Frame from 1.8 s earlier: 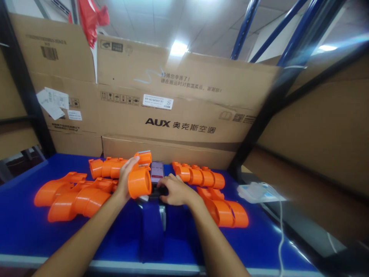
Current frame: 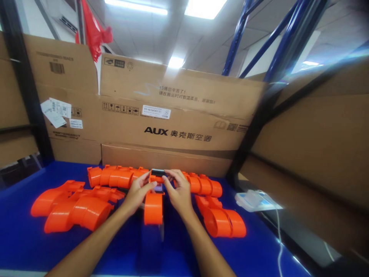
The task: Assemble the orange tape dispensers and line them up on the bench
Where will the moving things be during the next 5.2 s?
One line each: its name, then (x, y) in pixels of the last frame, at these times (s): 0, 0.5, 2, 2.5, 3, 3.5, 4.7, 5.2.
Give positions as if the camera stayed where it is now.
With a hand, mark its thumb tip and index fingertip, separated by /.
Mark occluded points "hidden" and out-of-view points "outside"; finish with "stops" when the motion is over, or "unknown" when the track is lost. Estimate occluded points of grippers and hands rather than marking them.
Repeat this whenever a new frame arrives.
black roller: (158, 173) (151, 171) (151, 171) (150, 171) (151, 171) (151, 172) (155, 176) (153, 175)
metal cutter blade: (157, 170) (151, 168) (151, 167) (150, 168) (151, 168) (151, 168) (155, 172) (154, 171)
small blue plastic guard: hidden hidden hidden hidden hidden (170, 177) (167, 182) (163, 180)
right hand: (165, 177)/(163, 170) (170, 179)/(169, 179) (172, 187)/(173, 183) (171, 184)/(173, 182) (172, 193)/(171, 188) (170, 176)/(168, 171) (168, 180)/(168, 176) (164, 183)/(164, 181)

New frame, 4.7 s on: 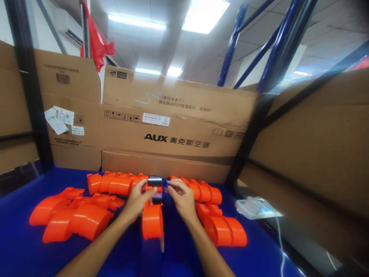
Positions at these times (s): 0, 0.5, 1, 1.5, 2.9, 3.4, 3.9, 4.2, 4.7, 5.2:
orange tape dispenser body: (153, 213) (153, 212) (154, 212) (153, 213) (143, 205) (152, 215) (154, 230) (158, 228) (167, 222) (170, 204)
small blue plastic guard: (167, 189) (163, 187) (163, 188) (165, 183) (138, 174) (148, 181) (155, 188) stops
blue plastic side plate: hidden hidden hidden hidden hidden (171, 203) (173, 199) (172, 195) (170, 193) (172, 190)
left hand: (157, 188)/(154, 181) (156, 186)/(154, 180) (156, 187)/(154, 180) (157, 186)/(154, 175) (140, 177)/(148, 173) (149, 181)/(157, 179) (156, 190)/(165, 187) (156, 192)/(162, 182) (160, 194)/(161, 182) (159, 191)/(153, 177)
right hand: (168, 187)/(167, 182) (164, 190)/(164, 188) (166, 191)/(165, 193) (171, 186)/(169, 183) (175, 204)/(171, 198) (179, 198)/(176, 198) (182, 179)/(177, 175) (176, 179)/(165, 174) (170, 186)/(163, 176) (169, 193)/(168, 178)

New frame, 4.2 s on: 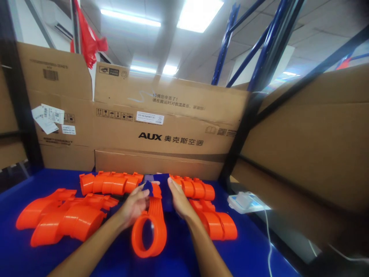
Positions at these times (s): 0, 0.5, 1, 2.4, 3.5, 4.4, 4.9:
orange tape dispenser body: (151, 225) (160, 220) (163, 201) (149, 188) (157, 187) (160, 179) (163, 182)
blue plastic side plate: (165, 192) (164, 191) (165, 188) (159, 193) (162, 175) (159, 169) hidden
left hand: (149, 191)/(156, 181) (153, 192)/(155, 180) (152, 189)/(146, 175) (151, 188)/(144, 178) (154, 197)/(152, 175) (146, 179)/(151, 177) (137, 175)/(142, 173)
right hand: (169, 177)/(159, 172) (163, 183)/(157, 174) (162, 190)/(161, 176) (156, 199)/(157, 179) (173, 180)/(163, 171) (162, 192)/(165, 169) (164, 190)/(163, 172)

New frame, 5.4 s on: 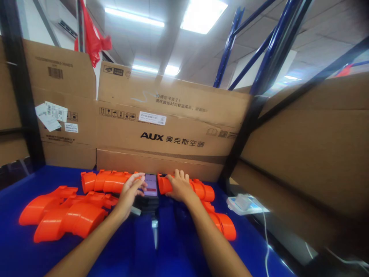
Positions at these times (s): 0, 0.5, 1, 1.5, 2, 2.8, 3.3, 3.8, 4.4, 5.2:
orange tape dispenser body: hidden (176, 184) (176, 185) (176, 183) (170, 178) (153, 185) (143, 190) (143, 191) (148, 201) (149, 206)
metal cutter blade: hidden hidden hidden hidden hidden hidden hidden (156, 208) (166, 177) (170, 176)
left hand: (143, 177)/(144, 173) (144, 178)/(145, 174) (145, 179)/(147, 176) (146, 180)/(148, 177) (152, 183)/(154, 178) unknown
right hand: (167, 194)/(168, 176) (173, 195)/(170, 175) (178, 190)/(172, 182) (181, 189)/(174, 179) (175, 190)/(168, 169) (157, 220)/(157, 219) (160, 215)/(161, 213) (158, 203)/(154, 200) (169, 177)/(169, 171) (174, 178)/(176, 174)

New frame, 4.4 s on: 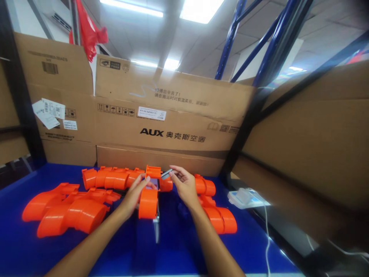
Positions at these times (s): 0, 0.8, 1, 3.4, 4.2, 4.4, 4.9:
orange tape dispenser body: (149, 196) (150, 202) (151, 202) hidden (153, 211) (150, 206) (149, 206)
black roller: hidden hidden hidden (166, 180) (159, 179) (153, 175) (153, 176)
metal cutter blade: (167, 173) (171, 172) (170, 172) hidden (157, 175) (153, 171) (153, 172)
right hand: (170, 173)/(170, 167) (175, 174)/(177, 170) (174, 174)/(176, 171) (167, 185)/(167, 181) (166, 182)/(164, 171) (176, 178)/(172, 175) (178, 196)/(176, 195)

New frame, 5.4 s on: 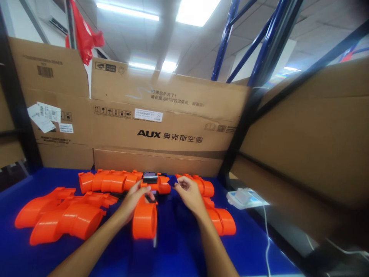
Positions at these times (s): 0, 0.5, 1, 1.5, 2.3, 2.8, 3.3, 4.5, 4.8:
orange tape dispenser body: (145, 212) (150, 214) (148, 212) (149, 213) (149, 212) (152, 226) (149, 228) (139, 203) (149, 213)
small blue plastic guard: (174, 184) (165, 184) (161, 185) (161, 189) (158, 182) (161, 187) (154, 188) (133, 172) (142, 179)
left hand: (151, 186)/(151, 186) (152, 185)/(153, 184) (151, 184)/(152, 183) (152, 185)/(152, 185) (151, 184)/(152, 186) (158, 195)/(158, 179) (157, 191)/(159, 184) (133, 173)/(143, 173) (142, 180)/(151, 180)
right hand: (174, 183)/(176, 185) (163, 187)/(165, 187) (162, 191)/(161, 190) (163, 192)/(160, 190) (163, 190)/(160, 184) (166, 182)/(160, 178) (159, 185)/(160, 185) (171, 202)/(167, 202) (174, 194)/(171, 196)

